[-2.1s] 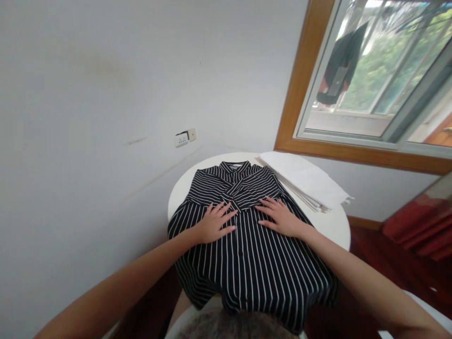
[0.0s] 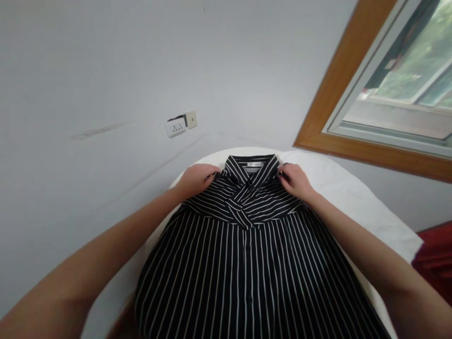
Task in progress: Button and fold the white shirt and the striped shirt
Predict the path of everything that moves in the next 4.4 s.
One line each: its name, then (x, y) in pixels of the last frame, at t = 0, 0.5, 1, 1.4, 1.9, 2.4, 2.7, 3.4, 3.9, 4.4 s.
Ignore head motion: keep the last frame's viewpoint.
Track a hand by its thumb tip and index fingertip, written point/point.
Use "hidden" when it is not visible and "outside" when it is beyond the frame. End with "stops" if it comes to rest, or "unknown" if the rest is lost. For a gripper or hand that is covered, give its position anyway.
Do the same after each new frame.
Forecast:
black and white striped shirt: (247, 245) (249, 271) (251, 277) (253, 285) (256, 299) (249, 286) (252, 287) (252, 271) (251, 280) (258, 283)
left hand: (213, 177)/(219, 174) (211, 226)/(213, 216) (206, 245)/(213, 245) (223, 268)/(240, 252) (228, 255)/(239, 245) (215, 212)/(219, 198) (208, 199)/(205, 189) (220, 209)/(220, 197) outside outside
right hand: (280, 178)/(275, 175) (282, 226)/(281, 201) (302, 254)/(287, 248) (293, 260)/(277, 250) (290, 257)/(277, 245) (280, 211)/(280, 197) (289, 203)/(290, 196) (286, 206)/(281, 197) outside outside

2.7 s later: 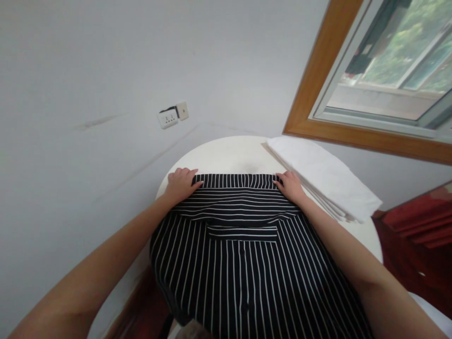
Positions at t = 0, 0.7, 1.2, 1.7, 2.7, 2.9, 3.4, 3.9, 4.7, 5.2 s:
black and white striped shirt: (243, 249) (241, 232) (239, 238) (244, 239) (246, 235) (245, 215) (235, 186) (229, 187) (236, 183) (230, 184)
left hand: (202, 181)/(198, 174) (212, 186)/(212, 177) outside/(225, 291) (214, 320)/(225, 295) (168, 294)/(184, 274) (171, 242)/(176, 234) (197, 161)/(192, 160) (192, 162)/(189, 164) (226, 178)/(227, 169) (184, 173)/(177, 168)
right hand: (274, 181)/(276, 176) (268, 181)/(264, 174) (317, 311)/(285, 276) (323, 292)/(292, 275) (342, 286)/(324, 267) (342, 249)/(328, 235) (275, 162)/(277, 160) (269, 157)/(272, 159) (265, 182)/(263, 173) (289, 180)/(289, 176)

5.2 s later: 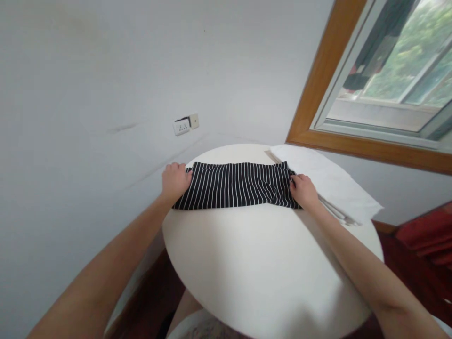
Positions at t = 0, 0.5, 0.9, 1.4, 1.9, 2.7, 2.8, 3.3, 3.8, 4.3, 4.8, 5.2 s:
black and white striped shirt: (234, 185) (236, 183) (238, 188) (295, 211) (342, 162) (329, 174) stops
right hand: (290, 182)/(290, 179) (278, 179)/(288, 179) (287, 176)/(293, 164) (390, 187)/(409, 159) (397, 173)/(446, 163) (361, 194)/(367, 184) (363, 201)/(364, 193) (307, 187)/(303, 180) (272, 204)/(272, 194) unknown

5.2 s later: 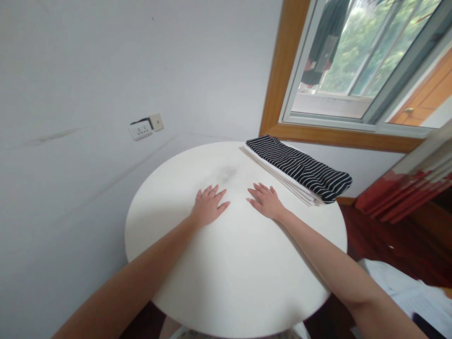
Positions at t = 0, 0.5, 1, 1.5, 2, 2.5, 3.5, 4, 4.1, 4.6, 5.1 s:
black and white striped shirt: (297, 167) (297, 167) (297, 167) (296, 166) (294, 166) (272, 179) (265, 192) (246, 225) (240, 248) (241, 255) (256, 257)

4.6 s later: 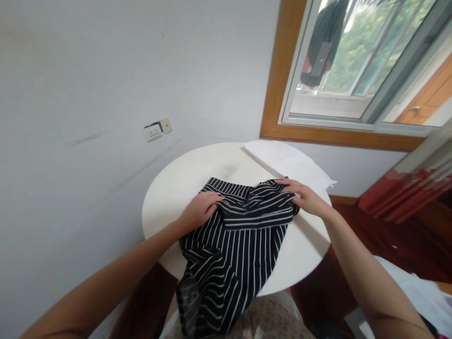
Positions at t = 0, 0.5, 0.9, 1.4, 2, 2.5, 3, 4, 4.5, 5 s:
black and white striped shirt: (237, 237) (244, 233) (232, 253) (230, 236) (230, 231) (232, 236) (234, 232) (238, 233) (239, 237) (242, 237)
left hand: (216, 204)/(223, 203) (183, 137)/(196, 141) (221, 180)/(228, 178) (223, 181)/(230, 180) (227, 183)/(230, 182) (229, 180)/(229, 181) (235, 185)/(238, 189) (246, 195)/(248, 195) (242, 194)/(242, 195) (251, 209)/(251, 208)
right hand: (290, 197)/(279, 196) (286, 133)/(281, 141) (238, 183)/(232, 180) (235, 180)/(233, 181) (236, 178)/(235, 179) (233, 183)/(231, 181) (248, 169)/(246, 171) (257, 163)/(256, 166) (262, 163)/(261, 166) (270, 162)/(268, 164)

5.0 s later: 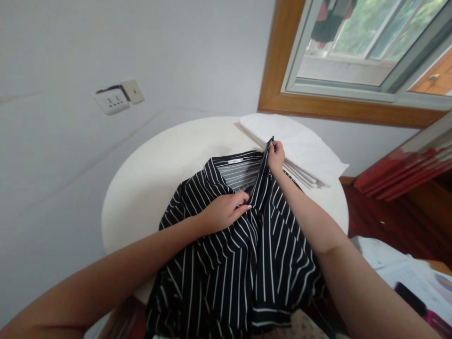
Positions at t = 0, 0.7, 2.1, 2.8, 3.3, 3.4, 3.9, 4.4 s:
black and white striped shirt: (237, 243) (229, 241) (222, 239) (223, 228) (222, 229) (222, 231) stops
left hand: (249, 208)/(249, 205) (229, 192)/(226, 190) (233, 197)/(235, 196) (212, 180)/(214, 177) (219, 188)/(229, 186) (221, 191)/(230, 191) (221, 190)/(230, 186) (225, 195)/(226, 190)
right hand: (272, 142)/(269, 145) (243, 156)/(238, 147) (242, 202)/(238, 201) (262, 173)/(259, 167) (259, 176)/(255, 176) (260, 174)/(257, 174) (265, 170)/(261, 173) (259, 175)/(257, 181)

